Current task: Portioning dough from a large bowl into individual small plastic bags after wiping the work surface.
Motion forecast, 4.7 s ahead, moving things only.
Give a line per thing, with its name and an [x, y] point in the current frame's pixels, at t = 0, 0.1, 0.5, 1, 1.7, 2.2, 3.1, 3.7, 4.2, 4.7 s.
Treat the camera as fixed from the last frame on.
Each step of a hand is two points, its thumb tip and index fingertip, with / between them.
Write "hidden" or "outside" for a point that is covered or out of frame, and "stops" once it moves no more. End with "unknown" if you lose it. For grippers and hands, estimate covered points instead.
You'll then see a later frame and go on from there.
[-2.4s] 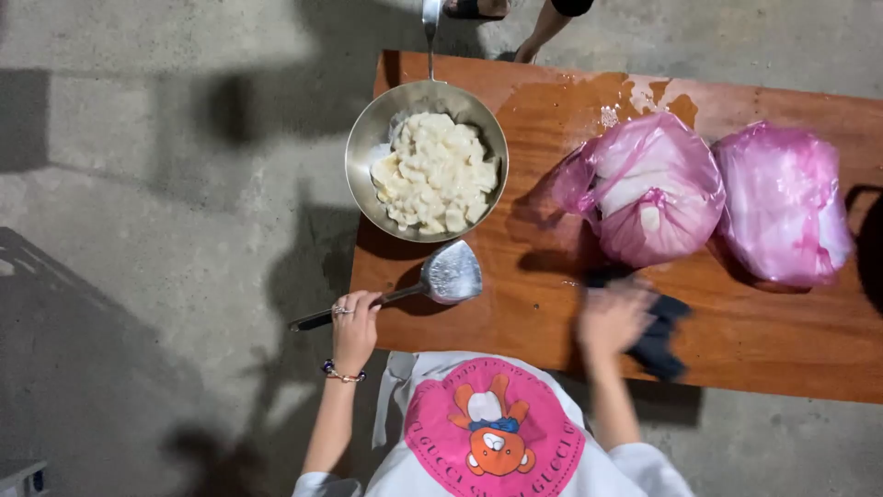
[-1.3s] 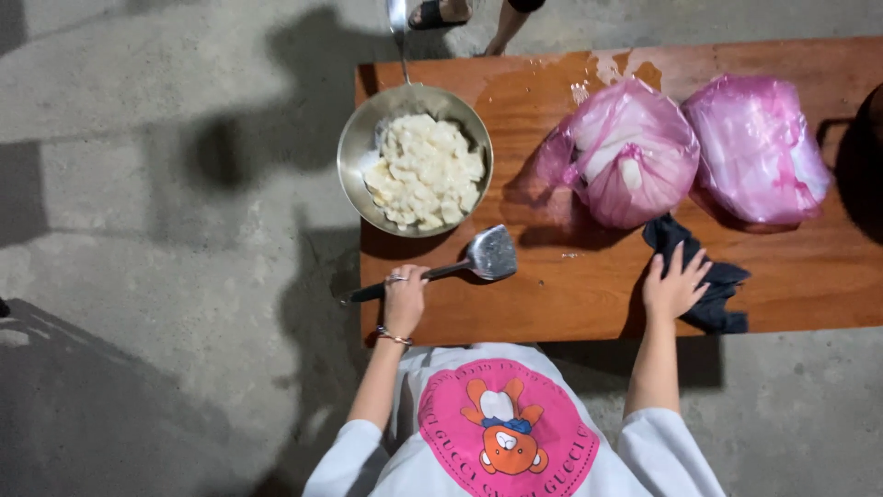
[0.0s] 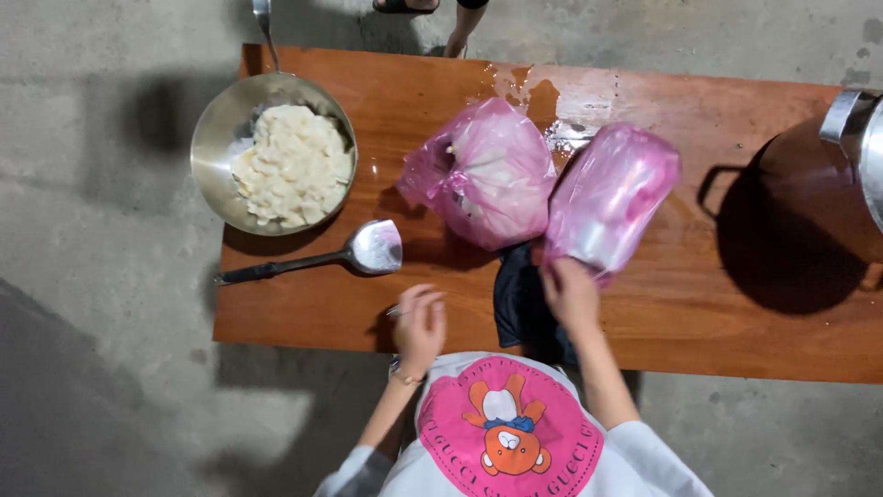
open pink bag of clear plastic bags: [611, 200] [610, 212] [619, 244] [614, 238] [620, 239] [631, 241] [616, 249] stops
clear plastic bag: hidden hidden hidden hidden [628, 264] [692, 267] [760, 319] [640, 305] [542, 325] [509, 322]
left hand: [437, 302]/[441, 295] [491, 302]/[496, 293] [567, 291]/[551, 281] [536, 291]/[528, 266] [563, 306]/[547, 289] [587, 323]/[582, 320] [596, 315]/[579, 293] [515, 275]/[570, 278] [444, 338]/[464, 327] [464, 345]/[465, 342]
right hand: [543, 272]/[547, 271] [527, 288]/[537, 282] [566, 326]/[558, 316] [567, 275]/[602, 249] [642, 292]/[655, 292] [747, 281]/[721, 267] outside [790, 323]/[769, 331] [684, 298]/[662, 287] [611, 369]/[593, 294]

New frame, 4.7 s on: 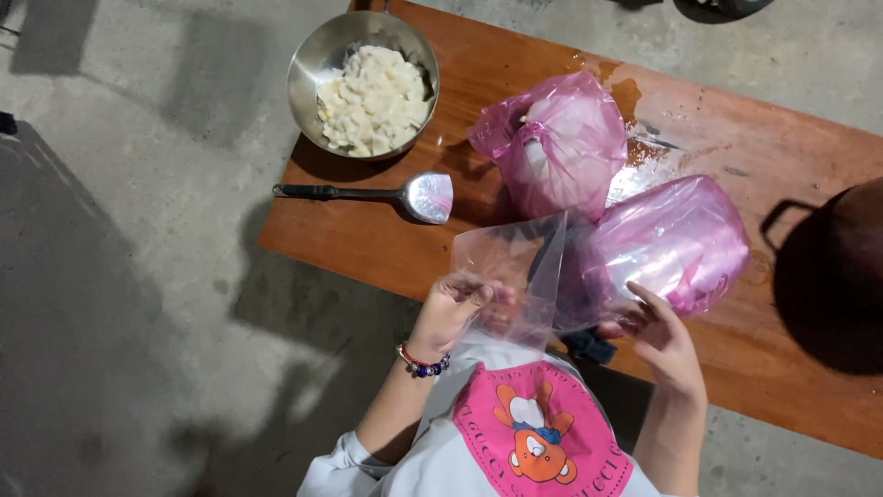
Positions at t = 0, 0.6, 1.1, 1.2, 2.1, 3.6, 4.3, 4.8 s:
clear plastic bag: [545, 283] [592, 289] [593, 281] [594, 280] [602, 292] [596, 318] stops
left hand: [499, 287]/[499, 286] [478, 274]/[497, 268] [485, 274]/[487, 271] [485, 274]/[486, 270] [469, 260]/[488, 267] [575, 320]/[546, 326] [553, 314]/[537, 308] [549, 316]/[535, 310]
right hand: [637, 354]/[632, 282] [709, 299]/[711, 299] [716, 299]/[708, 298] [716, 300]/[707, 296] [734, 319]/[712, 324] [629, 317]/[623, 320] [656, 348]/[671, 355] [652, 360]/[668, 372]

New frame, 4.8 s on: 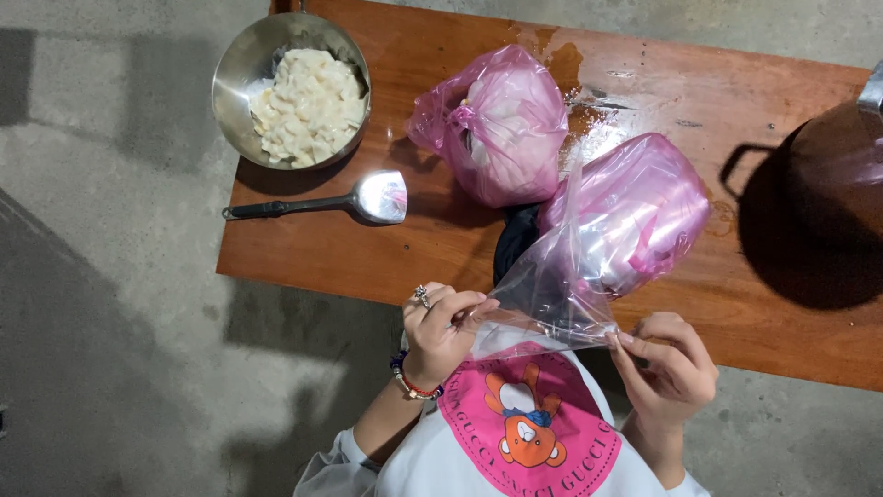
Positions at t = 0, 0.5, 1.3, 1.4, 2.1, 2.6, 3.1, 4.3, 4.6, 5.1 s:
clear plastic bag: [552, 297] [509, 326] [538, 263] [538, 263] [519, 272] [505, 254] [529, 264] [574, 279] [601, 303] [590, 338]
left hand: [497, 304]/[482, 300] [461, 313]/[512, 311] [418, 249]/[431, 230] [414, 248]/[430, 229] [373, 236]/[394, 242] [353, 237]/[359, 218] [396, 251]/[395, 246] [447, 295]/[476, 297] [454, 324]/[480, 313] [336, 341]/[447, 302]
right hand: [608, 332]/[624, 342] [628, 360]/[597, 337] [622, 271]/[635, 263] [620, 268]/[638, 262] [640, 299]/[660, 301] [659, 290]/[656, 289] [758, 300]/[701, 260] [634, 303]/[660, 248] [662, 327]/[684, 277] [674, 358]/[673, 314]

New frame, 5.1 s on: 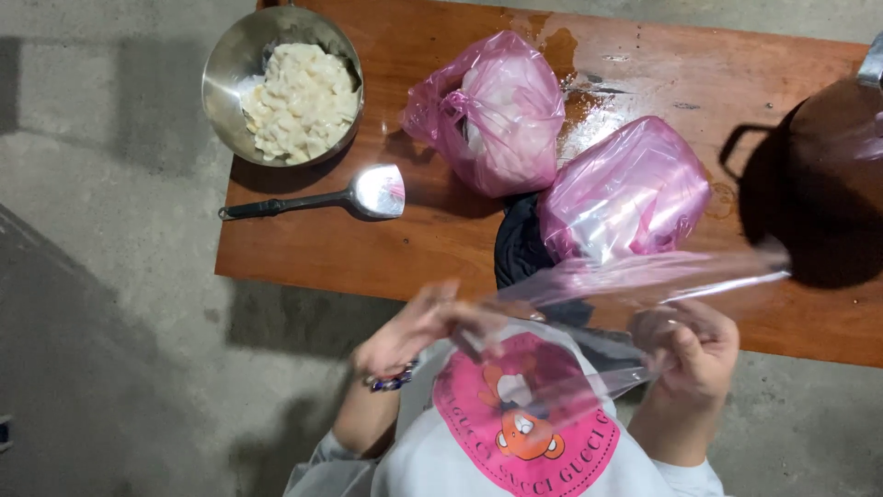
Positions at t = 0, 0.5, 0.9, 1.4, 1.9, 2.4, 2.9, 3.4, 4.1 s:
clear plastic bag: [593, 324] [513, 289] [531, 314] [482, 268] [445, 247] [441, 259] [471, 294] [508, 294] [463, 298]
left hand: [337, 337]/[447, 294] [485, 328]/[471, 265] [494, 339]/[477, 272] [457, 284]/[463, 254] [418, 286]/[423, 251] [409, 288]/[410, 251] [432, 317]/[454, 276] [590, 297]/[623, 275] [518, 263]/[532, 261]
right hand: [677, 341]/[676, 297] [631, 344]/[619, 342] [646, 362]/[636, 355] [575, 296]/[569, 260] [609, 260]/[626, 227] [627, 244]/[643, 260] [598, 247]/[615, 222] [620, 242]/[623, 240] [636, 225]/[639, 228]

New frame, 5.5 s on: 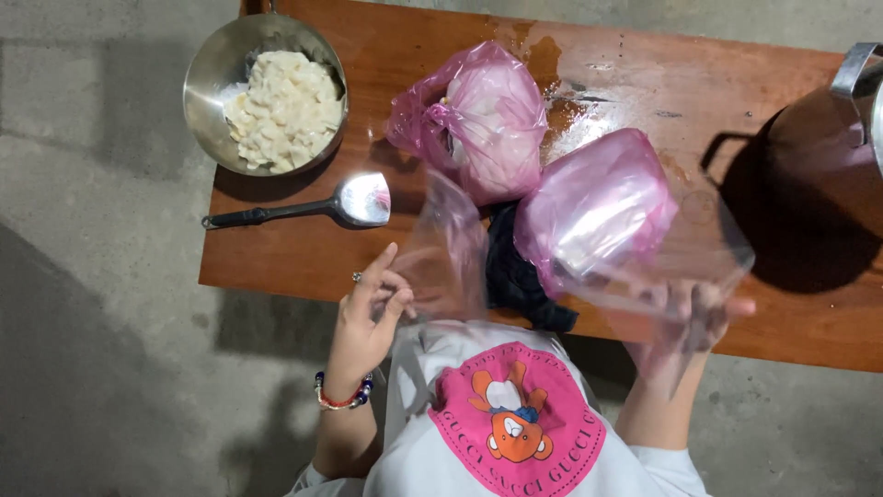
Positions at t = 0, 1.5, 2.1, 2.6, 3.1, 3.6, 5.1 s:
clear plastic bag: [444, 255] [482, 303] [474, 305] [512, 300] [517, 312] [516, 322] [462, 307]
clear plastic bag: [669, 283] [591, 261] [543, 265] [615, 287] [570, 297] [543, 315] [539, 348]
left hand: [405, 294]/[393, 248] [479, 314]/[477, 316] [464, 302]/[462, 303] [516, 331]/[517, 326] [536, 346]/[521, 337] [538, 368]/[513, 351] [530, 395]/[494, 399]
right hand: [753, 304]/[702, 357] [593, 339]/[604, 339] [594, 336]/[595, 328] [676, 295]/[670, 296] [612, 336]/[637, 301] [560, 343]/[559, 337] [578, 419]/[567, 421]

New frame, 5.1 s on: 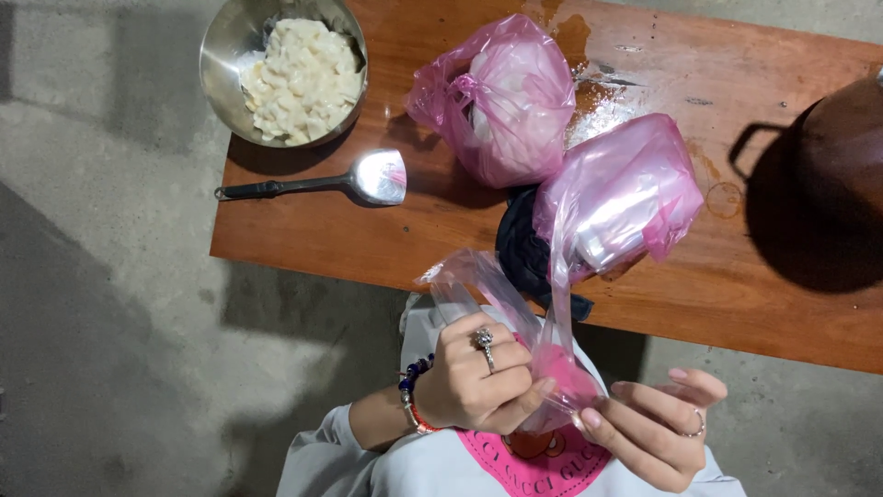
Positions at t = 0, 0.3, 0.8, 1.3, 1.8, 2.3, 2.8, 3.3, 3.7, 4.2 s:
clear plastic bag: [483, 293] [479, 288] [484, 300] [485, 301] [486, 304] [484, 304] [482, 307] [457, 286] [428, 287] [433, 303]
clear plastic bag: [559, 338] [559, 343] [563, 362] [564, 363] [565, 366] [565, 367] [537, 343] [549, 291] [582, 282] [584, 291]
left hand: [552, 384]/[512, 387] [551, 386]/[510, 390] [562, 388]/[533, 390] [553, 404]/[571, 411] [556, 410]/[568, 419] [547, 406]/[559, 414] [480, 339]/[489, 331] [412, 273]/[420, 259] [401, 253]/[405, 245] [398, 258]/[410, 249]
right hand: [595, 412]/[584, 413] [601, 408]/[587, 415] [595, 413]/[583, 416] [600, 413]/[583, 435] [629, 408]/[587, 445] [626, 424]/[600, 438] [713, 316]/[709, 324] [614, 244]/[614, 242] [722, 260]/[726, 259] [737, 261]/[702, 263]

